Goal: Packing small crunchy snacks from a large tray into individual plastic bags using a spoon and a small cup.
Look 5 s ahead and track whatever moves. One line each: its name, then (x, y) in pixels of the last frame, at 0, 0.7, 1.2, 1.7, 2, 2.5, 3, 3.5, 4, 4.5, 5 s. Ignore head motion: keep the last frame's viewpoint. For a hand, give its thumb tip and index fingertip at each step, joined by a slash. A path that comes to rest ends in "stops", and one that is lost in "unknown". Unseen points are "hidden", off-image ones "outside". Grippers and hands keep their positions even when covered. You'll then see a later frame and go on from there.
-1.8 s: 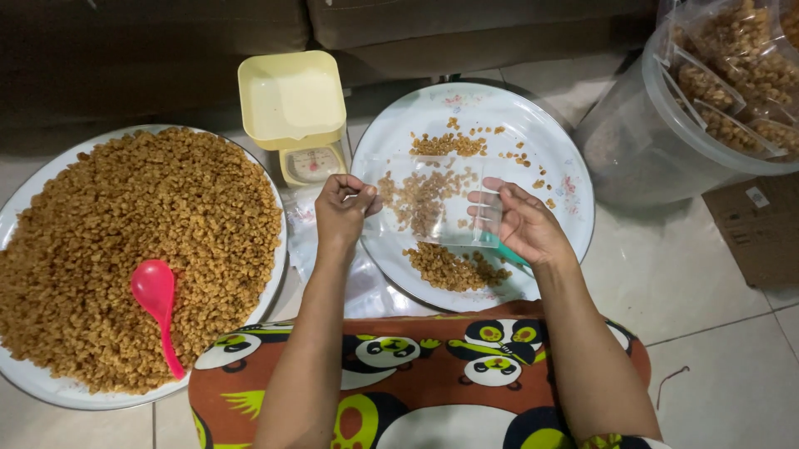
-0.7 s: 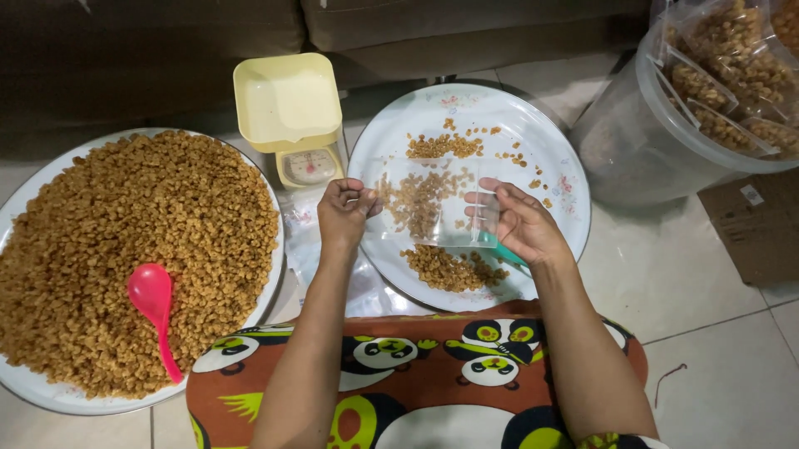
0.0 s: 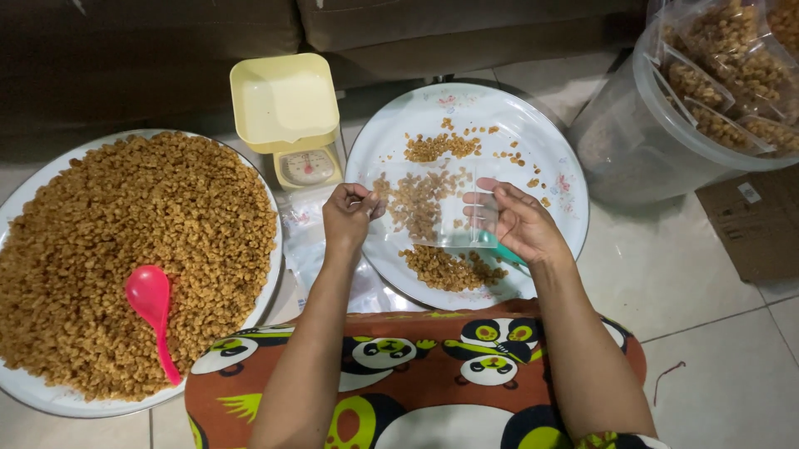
clear plastic bag: (434, 203) (433, 203) (433, 203) (438, 204) (439, 203) (439, 199) (438, 204) (450, 186) (456, 186) stops
left hand: (376, 192)/(369, 193) (379, 199)/(374, 199) (376, 201)/(367, 193) (381, 203)/(377, 198) (381, 199)/(380, 193) (380, 196)/(385, 190) (381, 199)/(381, 196) (449, 201)/(443, 173) (461, 195)/(445, 180) stops
right hand: (500, 193)/(482, 182) (497, 193)/(480, 183) (499, 191)/(480, 182) (504, 192)/(487, 183) (502, 189)/(489, 184) (504, 192)/(486, 184) (496, 191)/(482, 188) (485, 186)/(478, 178) (459, 210)/(460, 188) stops

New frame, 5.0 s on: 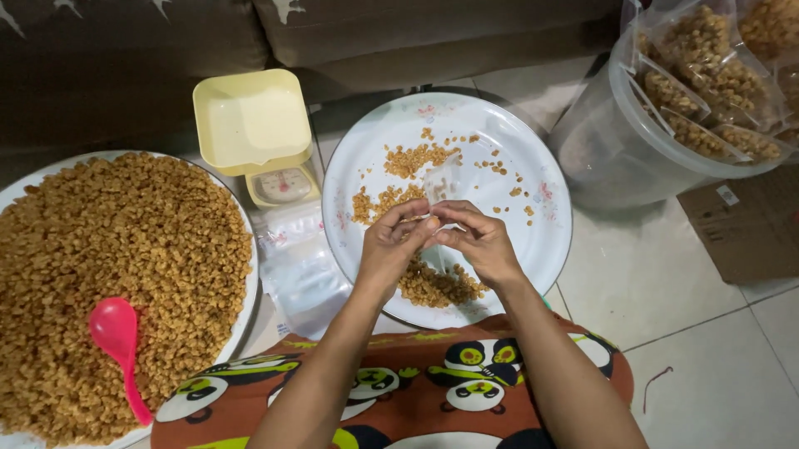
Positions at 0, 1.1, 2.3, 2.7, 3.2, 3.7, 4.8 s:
clear plastic bag: (436, 203) (409, 268) (423, 257) (422, 250) (425, 244) (427, 246) (426, 238)
left hand: (437, 219)/(425, 201) (347, 240)/(357, 242) (435, 267)/(414, 252) (441, 258)/(419, 241) (443, 256)/(420, 236) (447, 258)/(423, 238) (452, 237)/(450, 243)
right hand: (436, 236)/(437, 209) (451, 263)/(451, 267) (433, 277)/(429, 265) (435, 267)/(431, 254) (439, 260)/(433, 246) (439, 266)/(435, 249) (448, 245)/(448, 240)

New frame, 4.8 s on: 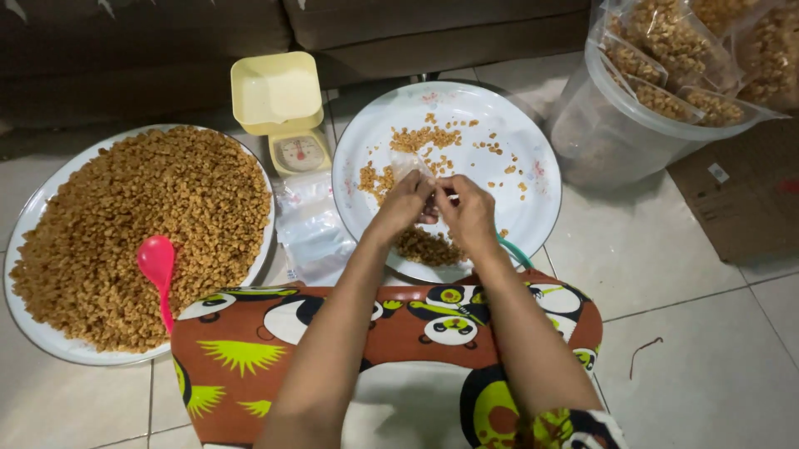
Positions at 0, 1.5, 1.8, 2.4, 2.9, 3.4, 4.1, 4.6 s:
clear plastic bag: (418, 185) (438, 191) (435, 196) (434, 204) (437, 197) (432, 180) (420, 184) (427, 202)
green plastic spoon: (513, 249) (513, 249) (513, 249) (513, 249) (513, 249) (513, 249) (513, 249) (501, 238)
left hand: (439, 181)/(440, 191) (434, 196)/(442, 165) (448, 242)/(443, 150) (439, 217)/(441, 173) (432, 219)/(431, 165) (406, 190)/(381, 166) (406, 199)/(361, 153) (438, 235)/(438, 170)
right hand: (437, 191)/(437, 186) (458, 194)/(441, 170) (440, 200)/(438, 173) (445, 203)/(433, 192) (437, 203)/(434, 187) (447, 192)/(441, 177) (447, 199)/(439, 177) (427, 205)/(429, 185)

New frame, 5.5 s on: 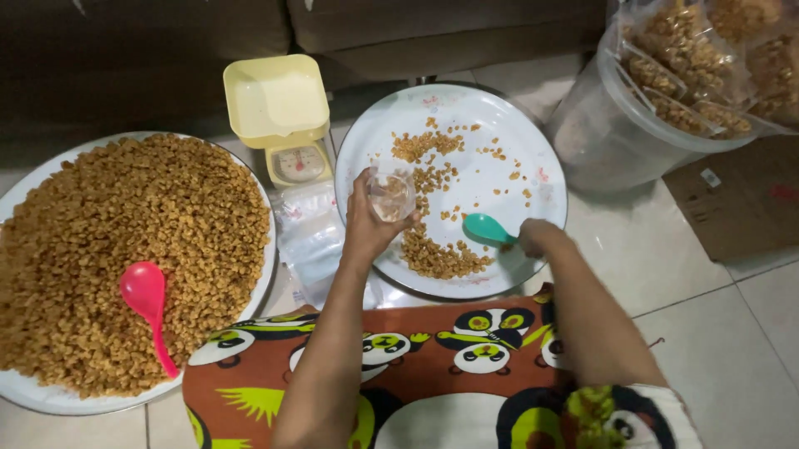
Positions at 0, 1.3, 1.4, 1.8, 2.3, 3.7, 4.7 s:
clear plastic bag: (392, 193) (387, 186) (392, 186) (418, 198) (439, 207) (444, 196) (447, 198)
green plastic spoon: (491, 231) (432, 153) (453, 166) (482, 237) (464, 229) stops
left hand: (423, 219)/(374, 169) (414, 208)/(369, 162) (418, 212)/(374, 162) (449, 235)/(399, 174) (442, 231)/(423, 184) (174, 335)/(141, 330) (137, 322)/(139, 325)
right hand: (527, 250)/(525, 246) (457, 169)/(453, 157) (484, 180)/(479, 170) (517, 242)/(514, 236) (435, 233)/(441, 205) (482, 207)/(476, 197) (491, 209)/(480, 200)

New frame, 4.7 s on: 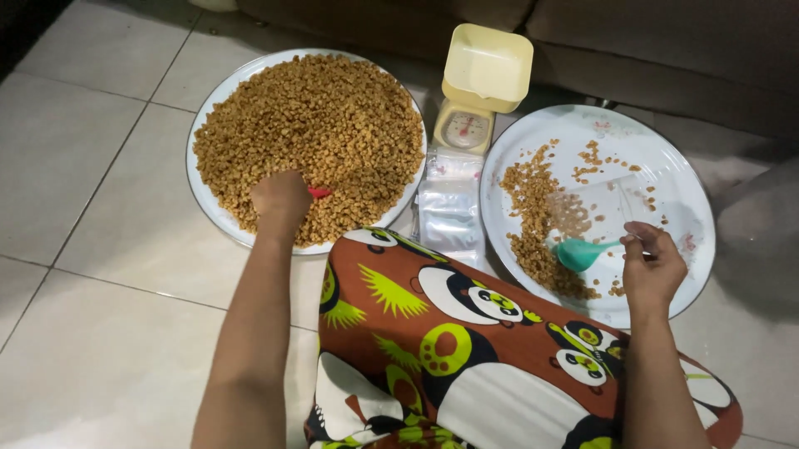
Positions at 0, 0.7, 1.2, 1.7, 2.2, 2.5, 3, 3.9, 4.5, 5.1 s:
clear plastic bag: (597, 212) (596, 208) (600, 209) (601, 207) (601, 205) (604, 204) (628, 198) (637, 205) (627, 211) (613, 210)
pink plastic spoon: (320, 192) (308, 183) (309, 177) (307, 172) (311, 168) (343, 152) (501, 164) (452, 151) (283, 194) (299, 182)
left hand: (300, 193)/(297, 198) (297, 206)/(295, 207) (296, 206)/(294, 207) (289, 199)/(285, 203) (295, 195)/(290, 199) (316, 182)/(311, 181) (459, 172)/(456, 175) (424, 159)/(413, 169) (261, 193)/(250, 199) (293, 202)/(288, 195)
right hand: (638, 241)/(631, 228) (634, 237)/(629, 223) (638, 236)/(633, 226) (639, 235)/(634, 225) (640, 234)/(636, 224) (642, 234)/(638, 224) (660, 234)/(664, 224) (667, 233)/(677, 225) (660, 243)/(659, 231) (652, 239)/(651, 231)

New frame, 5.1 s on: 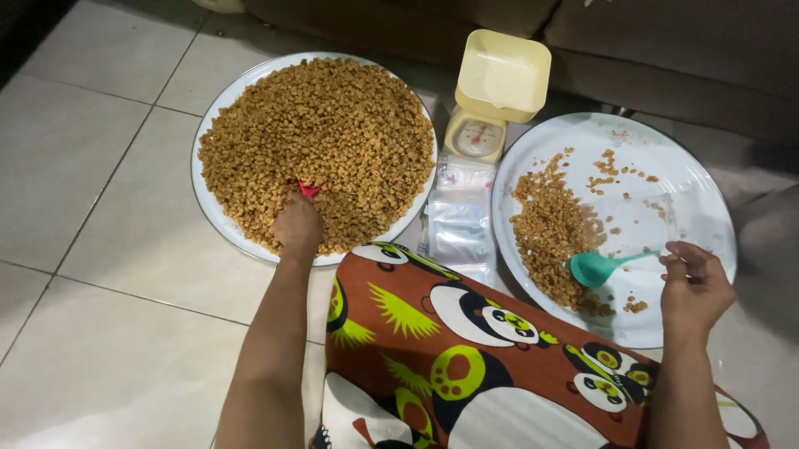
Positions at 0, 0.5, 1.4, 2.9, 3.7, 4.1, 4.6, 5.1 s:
clear plastic bag: (633, 226) (633, 227) (647, 223) (665, 214) (684, 214) (663, 217) (656, 226) (650, 227)
pink plastic spoon: (307, 190) (307, 191) (300, 181) (513, 174) (515, 186) (305, 175) (306, 198) (309, 186)
left hand: (301, 209)/(296, 202) (296, 212)/(295, 207) (289, 199)/(288, 209) (483, 186)/(471, 189) (478, 192)/(479, 188) (283, 178)/(268, 183) (291, 207)/(283, 214) (302, 207)/(304, 200)
right hand: (674, 257)/(674, 249) (676, 259)/(674, 249) (683, 259)/(683, 248) (697, 257)/(704, 246) (708, 257)/(718, 247) (697, 256)/(700, 246) (687, 262)/(690, 252) (682, 258)/(686, 248)

